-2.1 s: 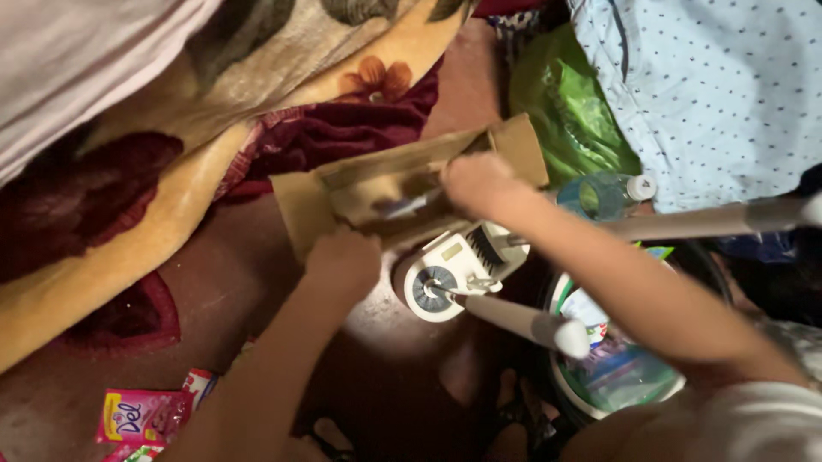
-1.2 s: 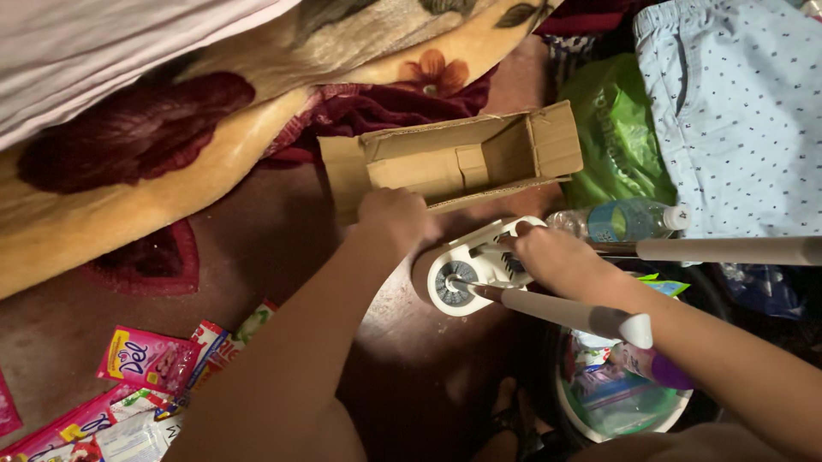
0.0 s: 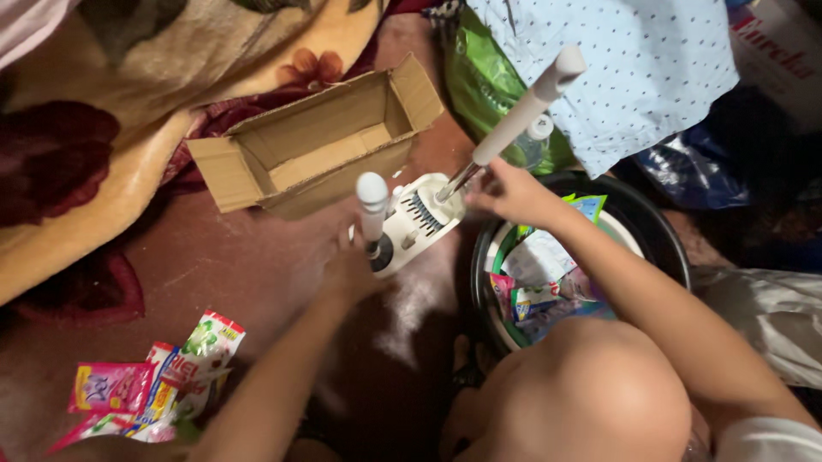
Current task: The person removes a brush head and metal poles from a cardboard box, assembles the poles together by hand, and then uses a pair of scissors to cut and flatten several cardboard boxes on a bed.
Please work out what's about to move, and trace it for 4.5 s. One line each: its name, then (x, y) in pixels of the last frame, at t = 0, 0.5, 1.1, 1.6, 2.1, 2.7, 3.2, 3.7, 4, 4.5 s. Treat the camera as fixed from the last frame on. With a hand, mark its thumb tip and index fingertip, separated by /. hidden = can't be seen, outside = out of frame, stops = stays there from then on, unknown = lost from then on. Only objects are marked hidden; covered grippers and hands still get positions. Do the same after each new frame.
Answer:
brown cardboard box: (319, 141) (319, 141) (319, 141) (319, 141) (319, 141) (319, 141) (319, 141) (313, 148) (328, 162) (337, 174)
white holder with two long-handled brushes: (414, 223) (400, 229) (219, 296) (157, 311) (143, 256) (142, 245) (56, 322) (26, 367) stops
small white brush: (394, 198) (387, 198) (85, 309) (14, 342) (36, 266) (43, 258) outside outside stops
left hand: (393, 288)/(358, 221) (370, 281)/(344, 210) (176, 391)/(111, 302) (160, 385)/(88, 348) (159, 313)/(89, 283) (166, 307)/(89, 279) (48, 392)/outside (54, 416)/(1, 375) (190, 310)/(149, 284) (252, 154)/(255, 154)
right hand: (469, 200)/(474, 172) (473, 212)/(471, 181) (454, 213)/(438, 196) (441, 177)/(436, 161) (452, 184)/(449, 177) (434, 179)/(436, 163) (432, 195)/(433, 179) (403, 155)/(386, 120) (404, 192)/(387, 178) (421, 212)/(401, 197)

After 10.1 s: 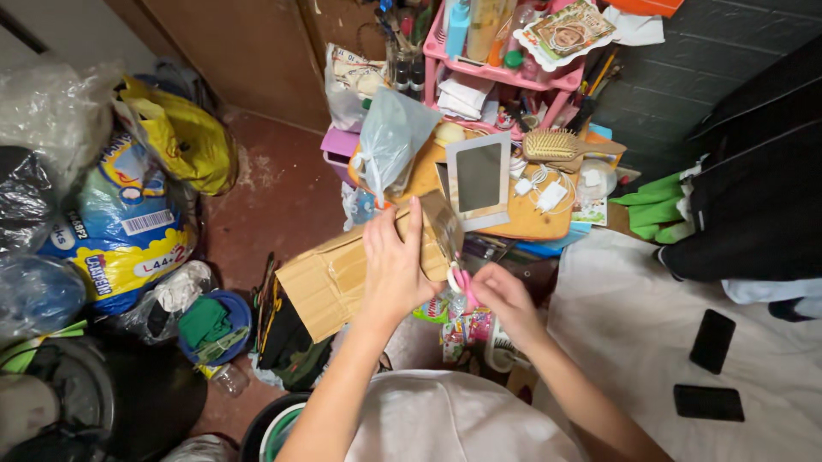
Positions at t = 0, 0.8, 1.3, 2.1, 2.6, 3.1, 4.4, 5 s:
brown cardboard box: (360, 267) (322, 286) (314, 285) (325, 304) (329, 309) (329, 309) (383, 277) (379, 291)
pink and white scissors: (459, 276) (442, 284) (444, 312) (439, 303) (438, 304) (440, 303) (493, 258) (475, 270)
left hand: (445, 276)/(412, 197) (408, 293)/(383, 220) (398, 290)/(373, 211) (404, 303)/(378, 222) (404, 308)/(382, 233) (408, 307)/(387, 234) (360, 345)/(305, 267) (343, 364)/(303, 281)
right hand: (473, 290)/(470, 289) (448, 310)/(446, 292) (450, 344)/(444, 322) (443, 325)/(443, 309) (438, 324)/(445, 303) (444, 321)/(449, 302) (478, 272)/(481, 260) (452, 283)/(467, 272)

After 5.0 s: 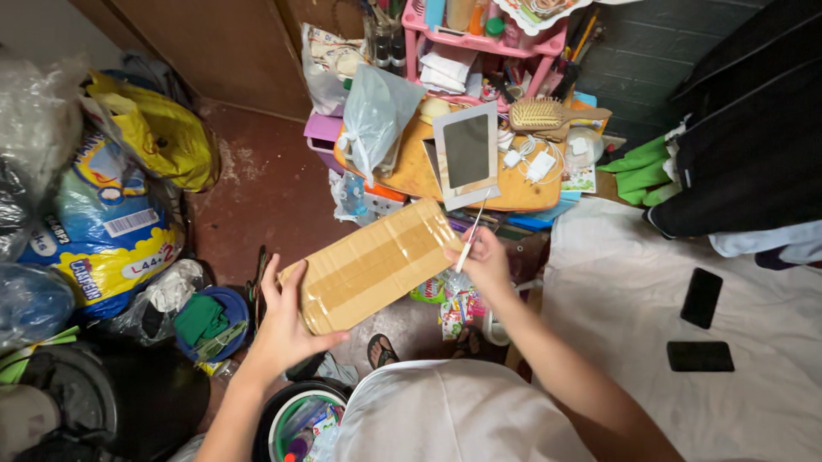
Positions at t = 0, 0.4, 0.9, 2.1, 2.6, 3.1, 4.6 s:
brown cardboard box: (376, 266) (376, 253) (380, 250) (396, 253) (367, 270) (333, 293) (326, 294)
pink and white scissors: (470, 239) (454, 244) (468, 273) (437, 290) (469, 310) (468, 292) (464, 290)
left hand: (346, 340)/(299, 260) (401, 304)/(360, 219) (402, 300)/(355, 218) (411, 313)/(371, 236) (394, 320)/(373, 237) (383, 343)/(411, 250) (378, 344)/(408, 247)
right hand: (448, 254)/(462, 242) (435, 251)/(450, 237) (459, 293)/(467, 274) (446, 307)/(436, 317) (471, 338)/(476, 315) (485, 320)/(488, 294) (477, 317)/(484, 297)

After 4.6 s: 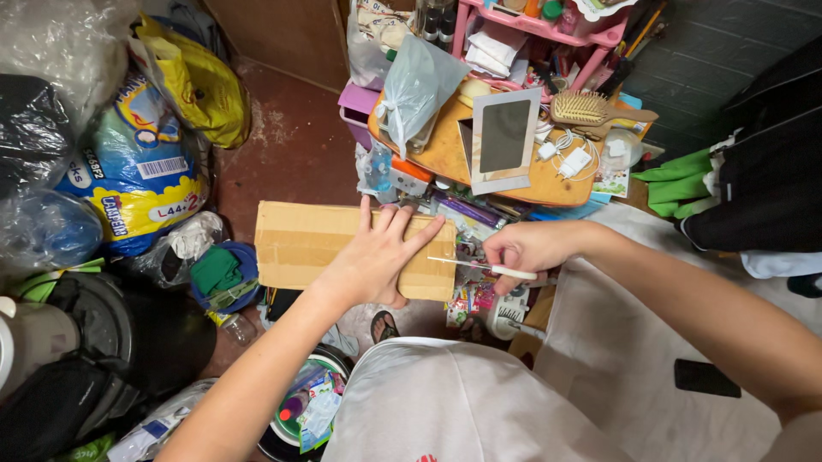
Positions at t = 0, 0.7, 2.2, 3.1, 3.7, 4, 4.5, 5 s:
brown cardboard box: (353, 250) (384, 246) (412, 232) (423, 253) (424, 272) (426, 270) (421, 281) (441, 291)
pink and white scissors: (488, 267) (486, 271) (492, 260) (484, 276) (476, 290) (476, 286) (461, 284) (437, 274)
left hand: (396, 307)/(440, 215) (401, 310)/(399, 209) (350, 227)/(329, 193) (378, 236)/(357, 199) (388, 249)/(368, 211) (387, 251)/(365, 214) (404, 261)/(389, 218) (420, 284)/(408, 232)
right hand: (499, 294)/(507, 277) (491, 301)/(507, 282) (499, 291)/(511, 267) (481, 295)/(490, 273) (470, 302)/(479, 294) (471, 310)/(482, 283) (458, 299)/(462, 289) (444, 304)/(453, 279)

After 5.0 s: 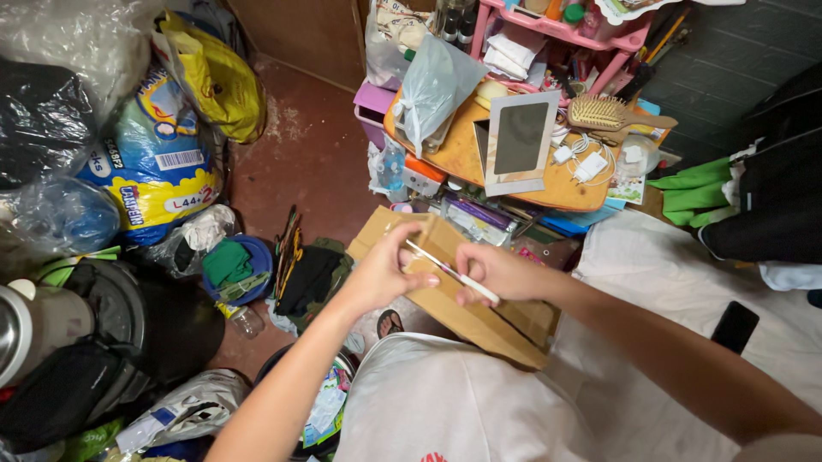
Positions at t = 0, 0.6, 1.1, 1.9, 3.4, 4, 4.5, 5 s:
brown cardboard box: (456, 289) (455, 296) (479, 283) (453, 259) (385, 214) (403, 235) (391, 225) (389, 226)
pink and white scissors: (452, 272) (479, 250) (514, 195) (518, 201) (468, 262) stops
left hand: (435, 281)/(425, 229) (448, 316)/(425, 241) (429, 342)/(427, 305) (423, 233)/(411, 181) (419, 280)/(424, 253) (430, 285)/(432, 259) (428, 297)/(432, 268) (431, 309)/(437, 280)
right hand: (458, 302)/(467, 278) (461, 278)/(472, 229) (487, 217)/(495, 203) (484, 217)/(499, 201) (480, 273)/(466, 280) (474, 266)/(470, 284) (466, 264)/(471, 281) (465, 252)/(459, 263)

